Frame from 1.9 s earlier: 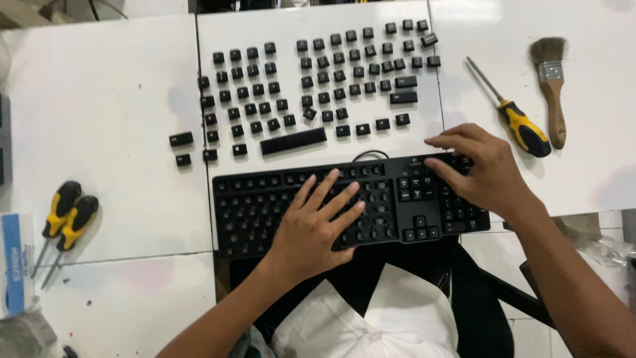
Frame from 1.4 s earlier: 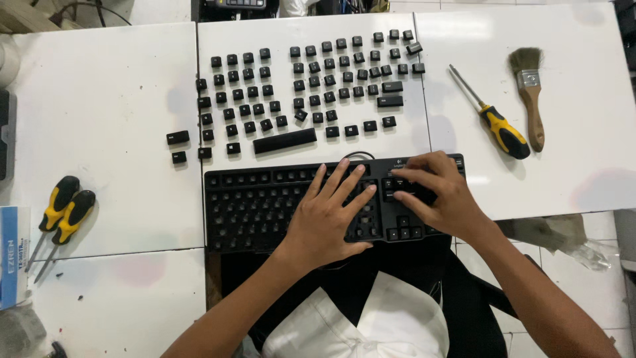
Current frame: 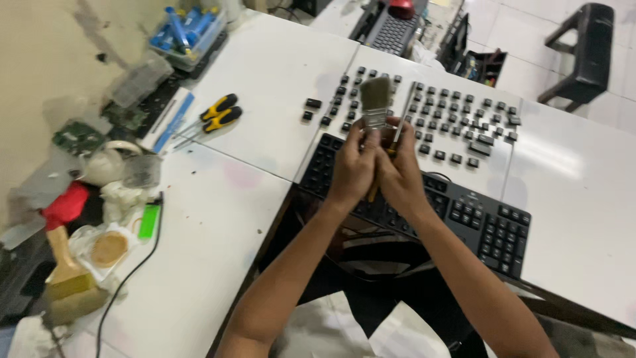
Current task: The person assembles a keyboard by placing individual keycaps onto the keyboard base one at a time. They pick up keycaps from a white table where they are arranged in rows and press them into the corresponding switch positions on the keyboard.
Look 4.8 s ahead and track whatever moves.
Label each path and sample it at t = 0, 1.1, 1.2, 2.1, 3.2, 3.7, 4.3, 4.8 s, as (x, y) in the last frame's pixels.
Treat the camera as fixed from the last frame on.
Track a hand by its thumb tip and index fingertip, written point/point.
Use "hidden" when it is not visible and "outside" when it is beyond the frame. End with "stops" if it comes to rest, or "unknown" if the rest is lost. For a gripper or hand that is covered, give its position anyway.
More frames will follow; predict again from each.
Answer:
wooden-handled paintbrush: (375, 129) (215, 149) stops
yellow and black screwdriver: (391, 152) (232, 145) (231, 152) stops
black keycap: hidden hidden hidden hidden (544, 162) (550, 142) stops
left hand: (378, 130)/(375, 113) (248, 157)/(249, 142) (298, 161)/(305, 150) (446, 262)/(463, 193) (460, 261)/(466, 195) (460, 261)/(467, 197) (449, 266)/(464, 200) (449, 267)/(464, 200)
right hand: (375, 145)/(384, 117) (381, 203)/(356, 180) (455, 202)/(438, 183) (452, 225)/(455, 222) (543, 170)/(544, 157) (548, 150)/(551, 136) (471, 234)/(470, 221) (475, 231)/(474, 223)

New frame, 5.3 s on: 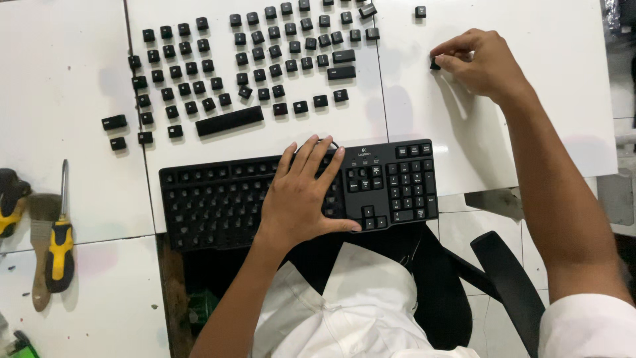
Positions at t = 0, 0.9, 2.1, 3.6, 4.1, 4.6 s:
black keycap: (435, 63) (433, 11) stops
black keycap: (376, 171) (376, 171) (376, 171) (446, 58) (450, 10) (453, 11)
right hand: (438, 60)/(432, 57) (432, 21)/(432, 8) (422, 74)/(423, 47) (443, 67)/(444, 51) (448, 19)/(450, 6) (452, 21)/(454, 2)

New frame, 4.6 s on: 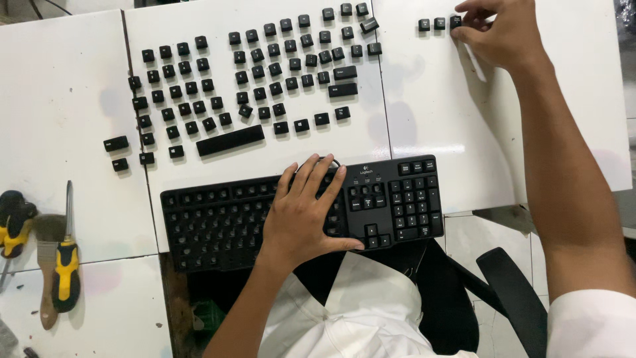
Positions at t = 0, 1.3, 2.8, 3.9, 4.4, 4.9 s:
black keycap: (356, 205) (418, 105) (426, 45) stops
black keycap: (368, 203) (368, 203) hidden (430, 130) (446, 109) (440, 44)
right hand: (455, 31)/(457, 12) (425, 103)/(422, 100) (426, 58)/(424, 34) (433, 135)/(435, 123) (444, 119)/(446, 101) (439, 54)/(437, 38)

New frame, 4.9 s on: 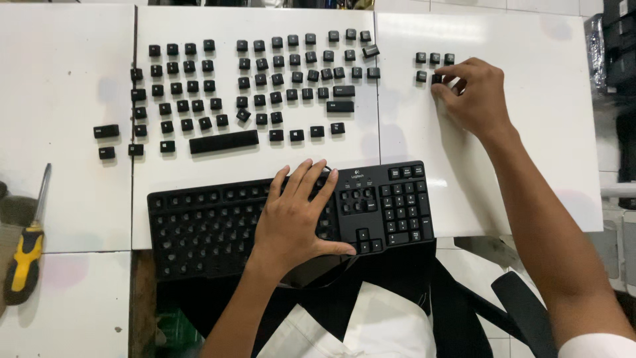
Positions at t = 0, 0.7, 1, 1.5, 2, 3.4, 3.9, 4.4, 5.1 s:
black keycap: (371, 206) (371, 206) (371, 206) (371, 206) (371, 206) (371, 206) (455, 112) (460, 81) (455, 79)
left hand: (358, 253)/(334, 173) (355, 256)/(337, 178) (371, 258)/(345, 175) (379, 264)/(358, 185) (375, 258)/(355, 184) (385, 254)/(363, 179) stops
right hand: (434, 88)/(434, 73) (434, 85)/(435, 67) (445, 111)/(453, 92) (383, 213)/(380, 195) (372, 214)/(367, 199) (437, 90)/(436, 76) (449, 128)/(450, 104) (453, 90)/(453, 77) (452, 88)/(452, 75)

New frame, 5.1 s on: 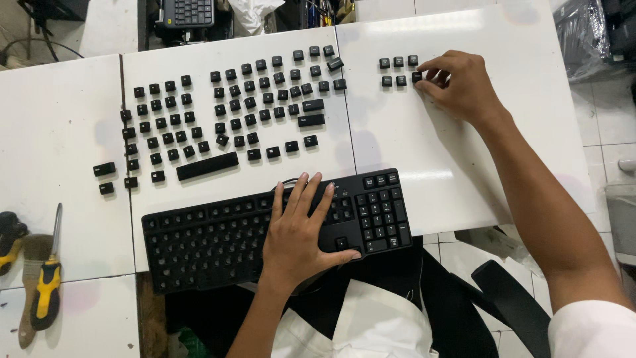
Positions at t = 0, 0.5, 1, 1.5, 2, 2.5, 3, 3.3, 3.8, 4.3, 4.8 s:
black keycap: hidden hidden hidden hidden hidden (347, 241) (378, 141) (374, 132) stops
left hand: (361, 254)/(332, 187) (360, 254)/(331, 188) (349, 284)/(330, 191) (342, 265)/(333, 245) (340, 263)/(331, 261) (354, 246)/(346, 216) (351, 205)/(343, 181) (348, 210)/(346, 195) (347, 210)/(345, 194) (338, 202)/(342, 190) (338, 203)/(343, 195)
right hand: (419, 85)/(416, 72) (399, 137)/(397, 117) (344, 254)/(336, 236) (342, 247)/(339, 237) (343, 247)/(338, 239) (352, 246)/(348, 234) (378, 145)/(382, 134) (375, 137)/(379, 125) (373, 142)/(379, 121) (342, 262)/(339, 240) (351, 242)/(350, 237)

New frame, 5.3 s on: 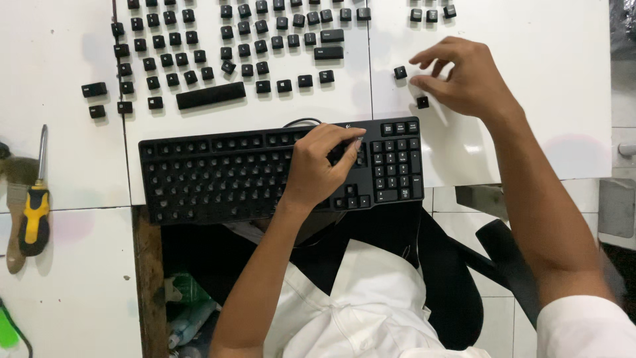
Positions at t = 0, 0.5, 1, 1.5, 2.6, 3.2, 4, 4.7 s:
black keycap: (422, 102) (422, 102) (423, 102) (415, 59) stops
black keycap: (353, 202) (353, 202) (353, 202) (353, 202) (352, 203) (422, 97) (412, 74) (406, 73)
right hand: (412, 81)/(412, 66) (399, 82)/(400, 66) (425, 116)/(421, 95) (413, 68)/(413, 56) (357, 210)/(354, 197) (428, 97)/(428, 92) (415, 84)/(412, 71) (372, 196)/(366, 179)

